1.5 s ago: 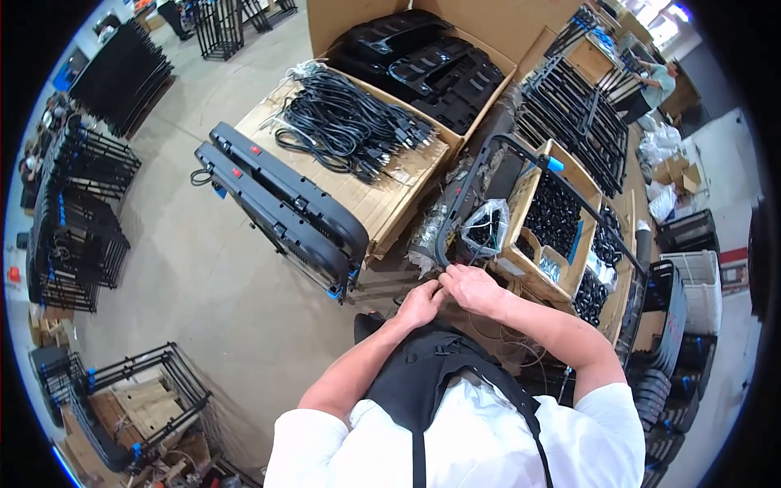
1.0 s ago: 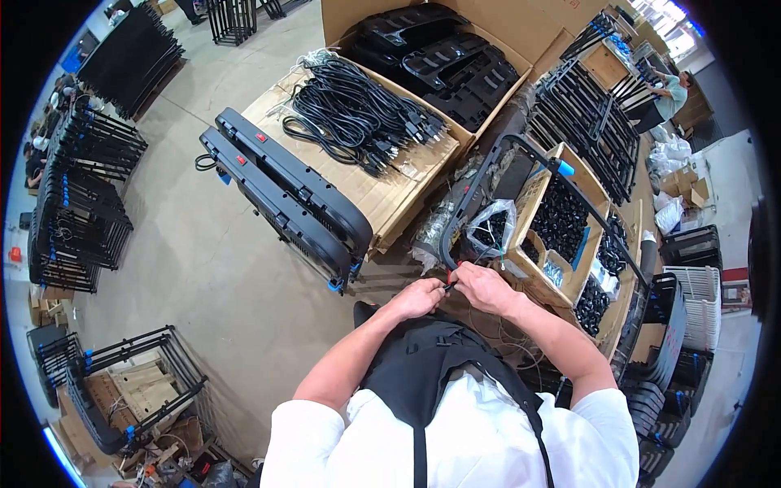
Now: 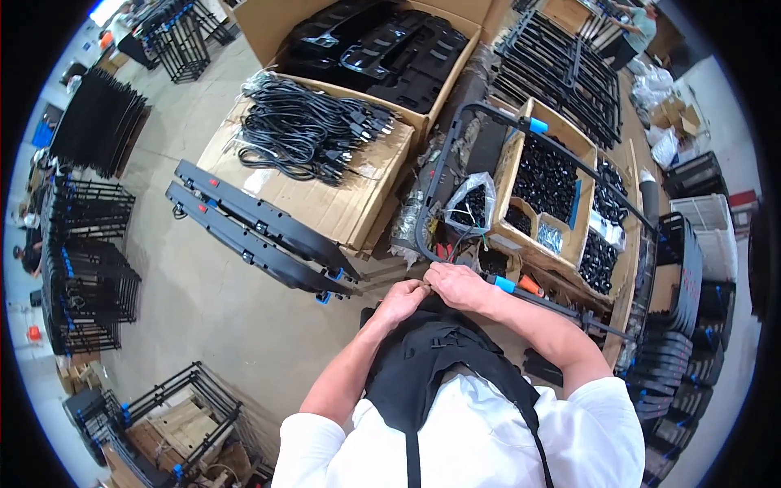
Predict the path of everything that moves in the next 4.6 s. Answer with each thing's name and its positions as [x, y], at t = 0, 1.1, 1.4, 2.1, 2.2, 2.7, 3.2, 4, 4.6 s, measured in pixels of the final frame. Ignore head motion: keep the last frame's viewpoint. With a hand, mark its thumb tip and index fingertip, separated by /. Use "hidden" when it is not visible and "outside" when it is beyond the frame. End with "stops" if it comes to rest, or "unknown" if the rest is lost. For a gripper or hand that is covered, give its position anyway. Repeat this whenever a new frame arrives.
red-handled pliers: [448, 253] [449, 299] [448, 309] [437, 305] [438, 309] [441, 308] [434, 299] [422, 293] [434, 320]
black power cord: [427, 285] [438, 276] [442, 276] [434, 272] [433, 272] [434, 253] [460, 228] stops
left hand: [426, 289]/[428, 293] [432, 283]/[436, 289] [433, 278]/[438, 285] [426, 275]/[428, 282] [424, 272]/[429, 276] [416, 249]/[417, 249] [453, 230]/[440, 225] stops
right hand: [437, 287]/[436, 282] [438, 307]/[440, 311] [444, 322]/[459, 303] [440, 331]/[455, 293] [441, 332]/[457, 291] [440, 328]/[458, 288] [427, 315]/[447, 285] [414, 311]/[444, 282] [433, 333]/[435, 316]

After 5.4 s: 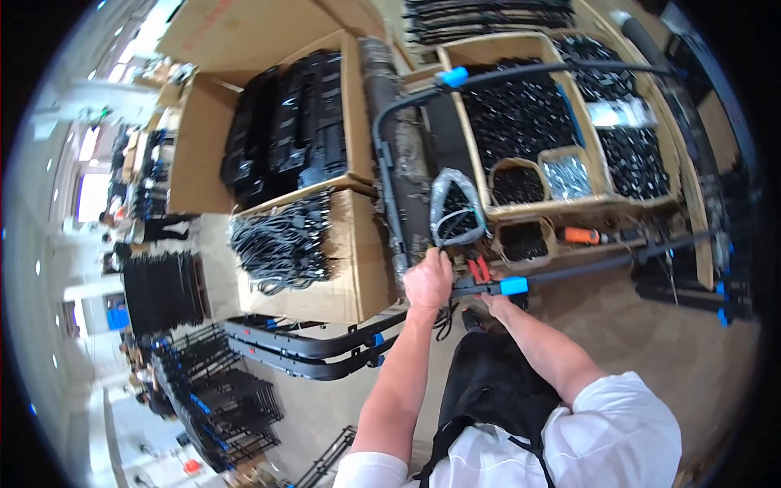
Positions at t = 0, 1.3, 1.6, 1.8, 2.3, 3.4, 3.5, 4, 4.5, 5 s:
black vented plastic cover: [321, 116] [321, 84] [436, 135] [449, 165] [435, 184] [427, 180] stops
orange pneumatic screwdriver: [582, 235] [582, 235] [582, 235] [582, 235] [582, 235] [582, 235] [582, 235] [582, 235] [582, 235] [606, 232]
left hand: [447, 253]/[439, 256] [322, 117]/[313, 113] [465, 218]/[478, 207] [377, 257]/[395, 242] [427, 257]/[411, 243] [448, 187]/[397, 166] [444, 187]/[394, 164] [537, 253]/[541, 250] [521, 261]/[527, 255] [545, 244]/[540, 241]
right hand: [477, 276]/[478, 276] [540, 285]/[538, 269] [467, 162]/[451, 160] [462, 175]/[456, 163] [442, 190]/[437, 186] [583, 293]/[580, 280] [590, 294]/[587, 282] [581, 294]/[578, 291] [575, 247]/[570, 249] [589, 227]/[591, 235]

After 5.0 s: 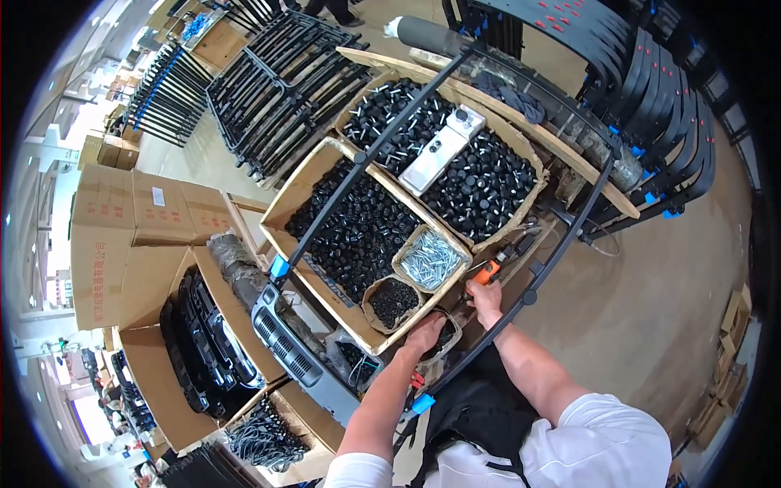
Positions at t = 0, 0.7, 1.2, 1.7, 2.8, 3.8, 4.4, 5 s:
orange pneumatic screwdriver: [486, 273] [546, 325] [531, 355] [450, 372] [353, 415] [260, 401] stops
handful of small black screws: hidden [441, 327] [415, 354] [407, 356] [374, 380] hidden hidden hidden
left hand: [445, 319]/[442, 315] [443, 309]/[450, 318] [413, 334]/[419, 338] [376, 351]/[393, 347] [346, 377]/[354, 366] [319, 386]/[318, 380] [327, 385]/[319, 379] [328, 386]/[319, 381]
right hand: [469, 279]/[478, 282] [526, 332]/[525, 311] [503, 357]/[505, 320] [439, 370]/[418, 334] [366, 402]/[343, 380] [281, 393]/[264, 374] [284, 395]/[267, 376] [289, 398]/[270, 381]

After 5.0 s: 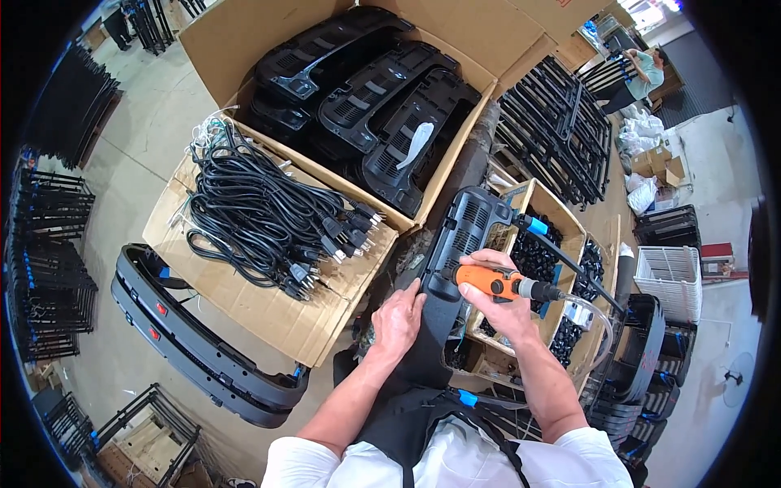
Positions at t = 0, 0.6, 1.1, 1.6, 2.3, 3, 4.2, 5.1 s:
orange pneumatic screwdriver: [492, 282] [497, 281] [483, 287] [471, 289] [525, 325] [529, 410] [490, 418] [480, 415]
handful of small black screws: hidden hidden hidden hidden [421, 348] [447, 407] [432, 413] [419, 404]
left hand: [421, 298]/[417, 283] [421, 299]/[417, 284] [421, 301]/[416, 286] [421, 300]/[416, 285] [420, 325]/[430, 322] [447, 385]/[462, 385] [430, 398]/[443, 400] [422, 383]/[431, 388]
right hand: [463, 289]/[474, 257] [467, 290]/[481, 258] [456, 294]/[464, 264] [445, 297]/[450, 274] [505, 332]/[521, 297] [509, 419]/[523, 393] [468, 421]/[481, 402] [456, 418]/[465, 398]

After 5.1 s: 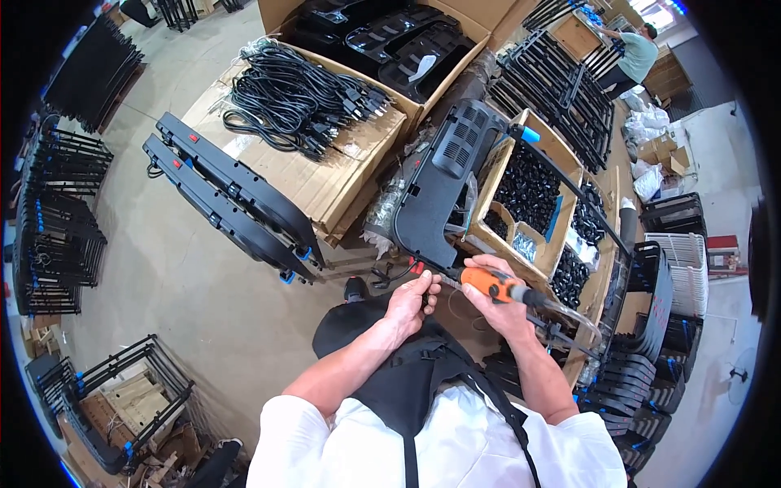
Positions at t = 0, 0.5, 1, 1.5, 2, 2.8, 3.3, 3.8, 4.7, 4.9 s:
orange pneumatic screwdriver: [493, 284] [488, 286] [462, 268] [457, 264] [480, 255] [457, 209] [442, 201] [476, 193] [561, 165] [561, 160]
handful of small black screws: [426, 299] [426, 286] [426, 290] [420, 289] [411, 267] [421, 254] [410, 264] [412, 257] [489, 181] [494, 178]
left hand: [429, 272]/[439, 280] [422, 260]/[435, 264] [423, 266]/[436, 270] [418, 269]/[430, 273] [408, 241]/[418, 246] [417, 230]/[434, 237] [411, 237]/[426, 243] [423, 234]/[432, 232] [484, 158]/[494, 164] [491, 154]/[501, 161]
right hand: [466, 288]/[474, 261] [462, 292]/[472, 261] [439, 273]/[445, 246] [432, 269]/[435, 248] [452, 264]/[462, 231] [432, 216]/[442, 187] [420, 210]/[422, 189] [448, 201]/[459, 172] [543, 165]/[548, 148] [543, 160]/[549, 142]

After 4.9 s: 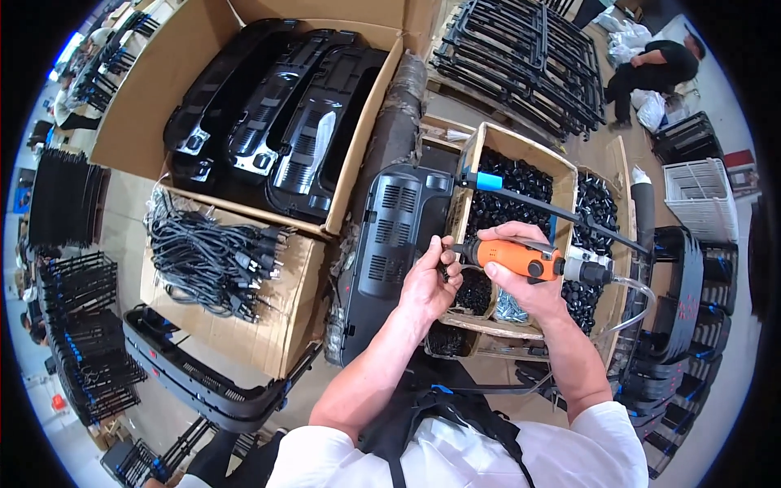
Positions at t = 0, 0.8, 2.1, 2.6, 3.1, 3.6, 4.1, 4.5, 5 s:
orange pneumatic screwdriver: [519, 259] [500, 161] [496, 162] [474, 144] [448, 140] [446, 142] [459, 167] [443, 172] [400, 166]
handful of small black screws: [443, 270] [462, 259] [443, 205] [446, 201] [450, 234] [442, 233] [420, 218] [411, 217] [441, 277]
left hand: [433, 237]/[450, 240] [461, 230]/[468, 234] [426, 181]/[439, 182] [432, 180]/[444, 179] [441, 207]/[453, 212] [434, 205]/[443, 205] [396, 193]/[411, 194] [390, 194]/[403, 191] [428, 256]/[443, 253]
right hand: [489, 267]/[498, 230] [476, 170]/[482, 145] [469, 178]/[470, 146] [447, 161]/[451, 128] [427, 159]/[428, 136] [425, 160]/[426, 138] [432, 186]/[431, 147] [417, 194]/[415, 153] [379, 187]/[379, 160]

